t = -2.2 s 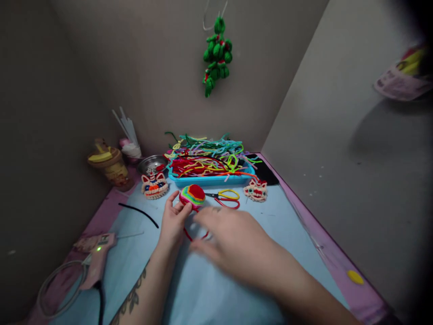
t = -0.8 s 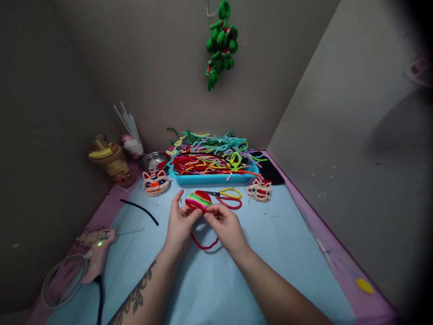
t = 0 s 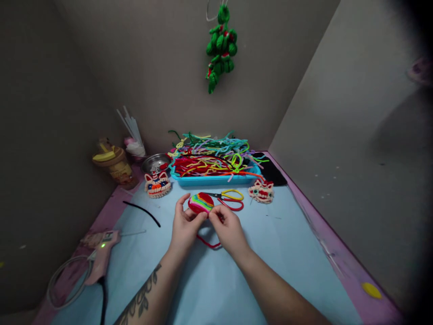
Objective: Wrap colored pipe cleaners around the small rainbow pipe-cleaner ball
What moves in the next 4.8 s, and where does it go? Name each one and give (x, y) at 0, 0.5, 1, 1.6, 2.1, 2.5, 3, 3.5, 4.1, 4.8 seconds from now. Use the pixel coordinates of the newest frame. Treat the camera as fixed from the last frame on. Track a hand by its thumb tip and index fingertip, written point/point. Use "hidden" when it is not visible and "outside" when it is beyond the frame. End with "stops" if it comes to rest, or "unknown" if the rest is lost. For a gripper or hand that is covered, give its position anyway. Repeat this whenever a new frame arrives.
rainbow pipe-cleaner ball with red tail: (201, 203) (199, 200) (201, 202) (201, 203) (197, 204) (198, 206) (198, 213) (199, 213) (195, 205) (195, 207)
left hand: (207, 211)/(190, 195) (195, 203)/(186, 194) (196, 202)/(193, 196) (196, 202)/(189, 194) (208, 210)/(179, 192) (201, 208)/(184, 195) (202, 207)/(184, 194) (201, 206)/(190, 194) (197, 204)/(182, 195) (199, 207)/(180, 196)
right hand: (210, 213)/(211, 217) (210, 213)/(209, 215) (211, 211)/(212, 215) (212, 211)/(214, 216) (210, 213)/(213, 218) (211, 211)/(214, 217) (211, 212)/(213, 217) (212, 212)/(214, 217) (206, 216)/(203, 213) (206, 215)/(202, 219)

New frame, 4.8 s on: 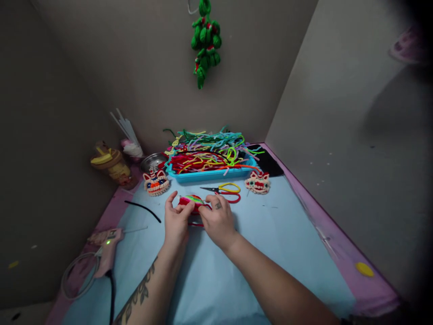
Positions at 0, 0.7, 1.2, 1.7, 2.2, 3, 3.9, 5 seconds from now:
rainbow pipe-cleaner ball with red tail: (191, 202) (187, 196) (184, 200) (193, 201) (197, 198) (202, 202) (203, 205) (195, 198)
left hand: (194, 202)/(177, 193) (185, 196)/(171, 190) (178, 196)/(175, 191) (187, 198)/(186, 193) (191, 201)/(187, 196) (197, 204)/(195, 197) (205, 208)/(204, 202) (196, 205)/(195, 197)
right hand: (202, 210)/(199, 213) (208, 206)/(202, 205) (208, 206)/(211, 207) (212, 201)/(216, 202) (209, 204)/(215, 205) (207, 204)/(210, 209) (209, 211)/(203, 213) (207, 205)/(206, 197)

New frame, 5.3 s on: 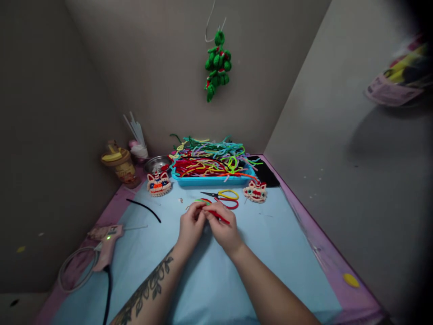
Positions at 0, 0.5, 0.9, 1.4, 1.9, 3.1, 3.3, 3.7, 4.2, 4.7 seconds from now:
rainbow pipe-cleaner ball with red tail: (202, 204) (201, 201) (200, 199) (199, 203) (198, 200) (216, 216) (211, 212) (204, 207) (204, 206) (200, 204)
left hand: (206, 212)/(207, 206) (202, 206)/(196, 199) (201, 205)/(191, 194) (200, 206)/(191, 198) (205, 209)/(189, 195) (218, 221)/(210, 202) (213, 217)/(204, 199) (208, 213)/(201, 198) (208, 212)/(200, 200) (206, 212)/(198, 203)
right hand: (206, 212)/(202, 212) (210, 207)/(206, 206) (209, 207)/(207, 208) (208, 208)/(205, 210) (208, 210)/(204, 213) (217, 201)/(212, 201) (217, 201)/(215, 197) (211, 208)/(212, 212) (209, 207)/(212, 212) (206, 208)/(208, 213)

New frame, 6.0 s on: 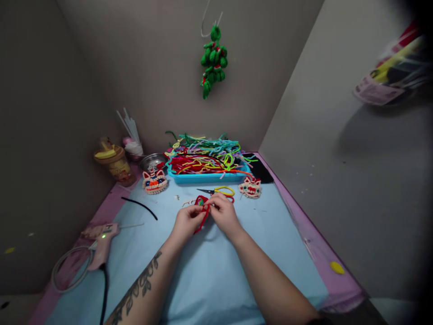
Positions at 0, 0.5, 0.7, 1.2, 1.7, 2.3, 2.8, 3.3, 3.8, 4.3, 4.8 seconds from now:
rainbow pipe-cleaner ball with red tail: (202, 206) (203, 206) (203, 205) (210, 207) (206, 202) (192, 198) (193, 196) (207, 204) (209, 207) (197, 196) (198, 196)
left hand: (211, 212)/(209, 213) (211, 215)/(209, 218) (209, 213)/(207, 214) (203, 212)/(202, 210) (207, 209)/(205, 212) (187, 197)/(188, 196) (191, 199)/(192, 198) (203, 206)/(202, 210) (204, 207)/(203, 212) (191, 199)/(191, 199) (196, 201)/(194, 206)
right hand: (210, 205)/(205, 207) (212, 202)/(210, 206) (210, 201)/(208, 200) (215, 197)/(212, 189) (207, 206)/(204, 194) (205, 215)/(195, 217) (206, 205)/(206, 195) (209, 202)/(208, 192) (205, 206)/(205, 196) (202, 203)/(204, 195) (202, 202)/(212, 196)

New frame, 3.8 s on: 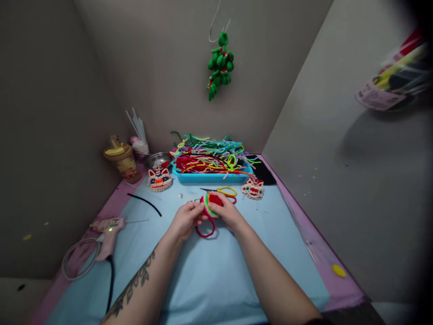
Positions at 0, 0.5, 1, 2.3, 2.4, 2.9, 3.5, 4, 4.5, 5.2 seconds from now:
rainbow pipe-cleaner ball with red tail: (212, 205) (201, 193) (201, 194) (204, 193) (204, 194) (205, 191) (195, 196) (201, 197) (197, 198) (197, 194)
left hand: (207, 204)/(206, 209) (194, 197)/(194, 197) (200, 198)/(198, 204) (200, 199)/(199, 203) (201, 199)/(200, 205) (200, 197)/(202, 197) (183, 196)/(188, 192) (192, 193)/(201, 196) (199, 198)/(195, 201) (194, 194)/(195, 192)
right hand: (208, 203)/(208, 194) (206, 201)/(207, 193) (205, 200)/(215, 195) (210, 195)/(212, 203) (210, 196)/(213, 203) (209, 197)/(211, 201) (208, 202)/(207, 199) (209, 204)/(206, 206) (206, 207)/(201, 208) (208, 206)/(206, 210)

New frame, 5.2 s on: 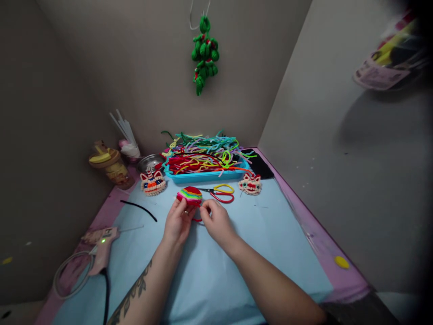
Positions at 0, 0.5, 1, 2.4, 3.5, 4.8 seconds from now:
rainbow pipe-cleaner ball with red tail: (190, 197) (194, 198) (198, 205) (197, 200) (191, 197) (207, 205)
left hand: (187, 197)/(188, 195) (188, 198)/(190, 197) (195, 202)/(197, 199) (204, 210)/(196, 197) (191, 200)/(190, 196) (200, 208)/(202, 212)
right hand: (203, 208)/(201, 212) (205, 205)/(203, 205) (202, 203)/(203, 191) (202, 203)/(203, 197) (202, 205)/(203, 207) (207, 204)/(204, 189)

